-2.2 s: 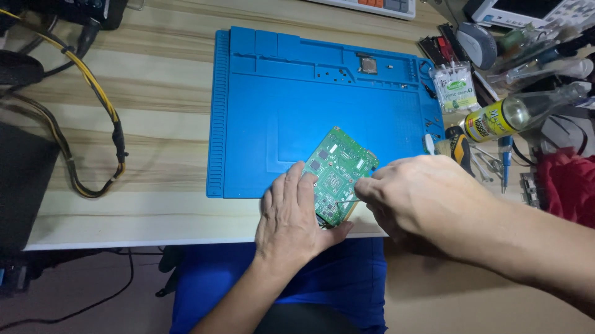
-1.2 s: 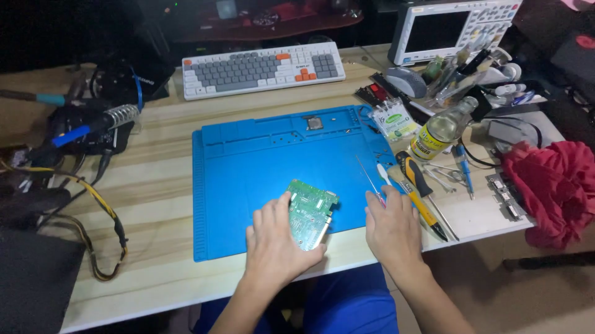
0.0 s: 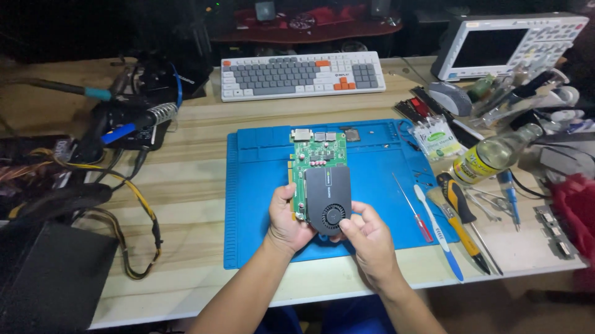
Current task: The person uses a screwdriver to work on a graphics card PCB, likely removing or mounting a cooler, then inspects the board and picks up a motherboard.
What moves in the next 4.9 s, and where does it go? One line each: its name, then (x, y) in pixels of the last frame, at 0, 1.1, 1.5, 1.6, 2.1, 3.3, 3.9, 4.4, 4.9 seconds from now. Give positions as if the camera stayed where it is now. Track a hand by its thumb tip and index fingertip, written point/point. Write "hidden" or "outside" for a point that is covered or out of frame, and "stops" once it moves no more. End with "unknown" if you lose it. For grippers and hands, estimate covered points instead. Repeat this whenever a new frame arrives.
green graphics card with black cooler: (321, 181) (320, 176) (324, 176) (330, 180) (345, 193) (322, 188) (309, 190) (313, 192) (318, 193)
left hand: (294, 185)/(326, 172) (318, 188)/(319, 171) (322, 192)/(322, 172) (327, 197)/(328, 178) (333, 194)/(328, 188) (311, 187)/(314, 168) (292, 193)/(323, 169) (317, 188)/(324, 172) (326, 192)/(329, 176)
right hand: (343, 221)/(344, 204) (353, 228)/(363, 211) (358, 222)/(377, 199) (361, 220)/(376, 197) (394, 204)/(388, 194) (357, 225)/(356, 211) (336, 234)/(336, 217) (334, 235)/(334, 234) (333, 233)/(333, 234)

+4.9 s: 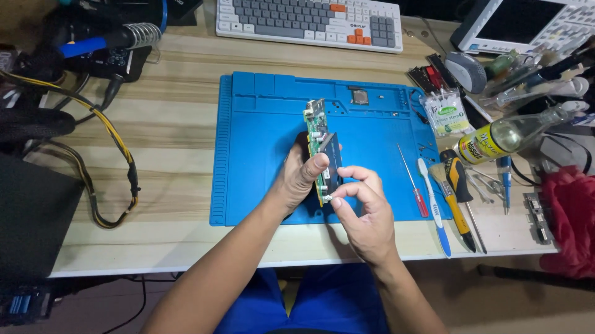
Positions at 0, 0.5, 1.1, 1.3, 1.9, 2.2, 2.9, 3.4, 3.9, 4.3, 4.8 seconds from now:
green graphics card with black cooler: (323, 153) (328, 157) (333, 157) (335, 157) (327, 151) (325, 149) (318, 149) (315, 148) (311, 146) (316, 149) (317, 149)
left hand: (332, 153)/(334, 137) (342, 162)/(333, 135) (350, 163)/(332, 137) (351, 166)/(333, 139) (339, 151)/(325, 135) (332, 146)/(321, 136) (340, 157)/(303, 131) (341, 160)/(304, 132) (329, 155)/(295, 131) (322, 150)/(314, 134) (327, 152)/(304, 131)
right hand: (335, 198)/(334, 199) (336, 203)/(340, 206) (338, 202)/(339, 206) (335, 201)/(339, 206) (332, 204)/(334, 202) (331, 199)/(336, 199) (336, 187)/(350, 188) (342, 185)/(348, 190) (333, 189)/(342, 188) (339, 197)/(337, 187) (330, 196)/(331, 197)

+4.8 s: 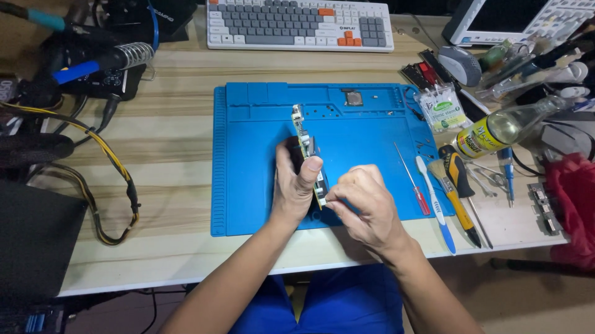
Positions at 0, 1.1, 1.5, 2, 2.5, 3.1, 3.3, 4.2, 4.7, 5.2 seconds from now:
green graphics card with black cooler: (310, 154) (347, 159) (376, 147) (377, 149) (383, 147) (381, 150) (381, 151) (306, 151) (295, 144) (299, 146)
left hand: (320, 156)/(297, 136) (313, 157)/(333, 149) (339, 187)/(335, 145) (336, 180)/(335, 153) (343, 182)/(341, 157) (340, 182)/(344, 163) (342, 180)/(344, 164) (268, 145)/(271, 141) (254, 146)/(256, 143) (254, 149)/(257, 147)
right hand: (325, 200)/(326, 201) (363, 190)/(358, 178) (380, 184)/(383, 171) (375, 184)/(380, 173) (378, 182)/(383, 170) (379, 191)/(383, 165) (377, 191)/(382, 168) (348, 207)/(360, 181) (339, 211)/(341, 199) (340, 204)/(369, 170)

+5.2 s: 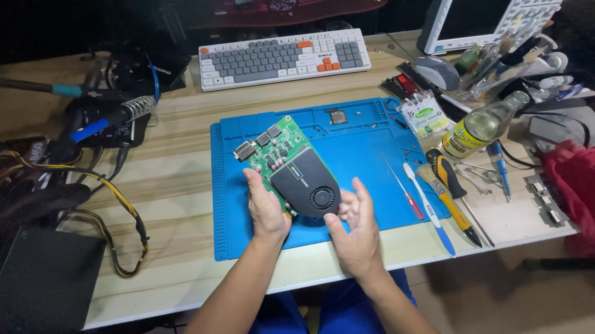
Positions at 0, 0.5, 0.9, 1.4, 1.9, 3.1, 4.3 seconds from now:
green graphics card with black cooler: (290, 167) (323, 156) (339, 169) (330, 168) (327, 166) (326, 170) (330, 176)
left hand: (246, 174)/(254, 172) (288, 164)/(295, 156) (305, 176)/(307, 171) (293, 169)/(295, 153) (291, 176)/(292, 152) (290, 183)/(288, 158) (283, 184)/(276, 163)
right hand: (330, 216)/(354, 181) (374, 162)/(369, 148) (388, 151)/(381, 138) (364, 164)/(370, 145) (361, 171)/(365, 142) (367, 171)/(363, 165) (367, 181)/(363, 173)

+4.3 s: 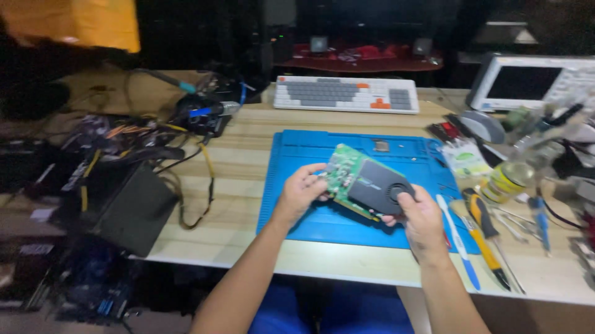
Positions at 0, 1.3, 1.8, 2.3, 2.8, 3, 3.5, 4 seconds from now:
green graphics card with black cooler: (367, 184) (358, 174) (347, 181) (335, 212) (262, 143) (256, 136) stops
left hand: (326, 182)/(324, 165) (346, 194)/(343, 178) (298, 164)/(332, 188) (303, 215)/(312, 203) (247, 156)/(243, 149) (243, 148)/(240, 143) (241, 148)/(230, 144) (273, 157)/(228, 141)
right hand: (400, 194)/(397, 187) (381, 199)/(380, 191) (379, 198)/(381, 187) (376, 201)/(377, 183) (372, 200)/(373, 185) (373, 199)/(372, 185) (371, 201)/(369, 190) (374, 205)/(369, 194)

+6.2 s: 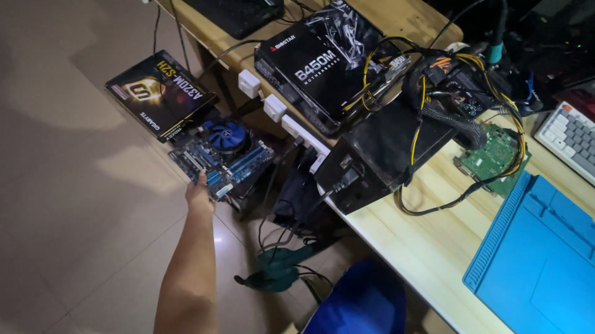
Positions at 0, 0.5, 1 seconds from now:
motherboard with blue CPU fan: (221, 155) (218, 157) (210, 165)
left hand: (205, 167)/(200, 175) (207, 169)/(204, 173) (196, 186)/(196, 188)

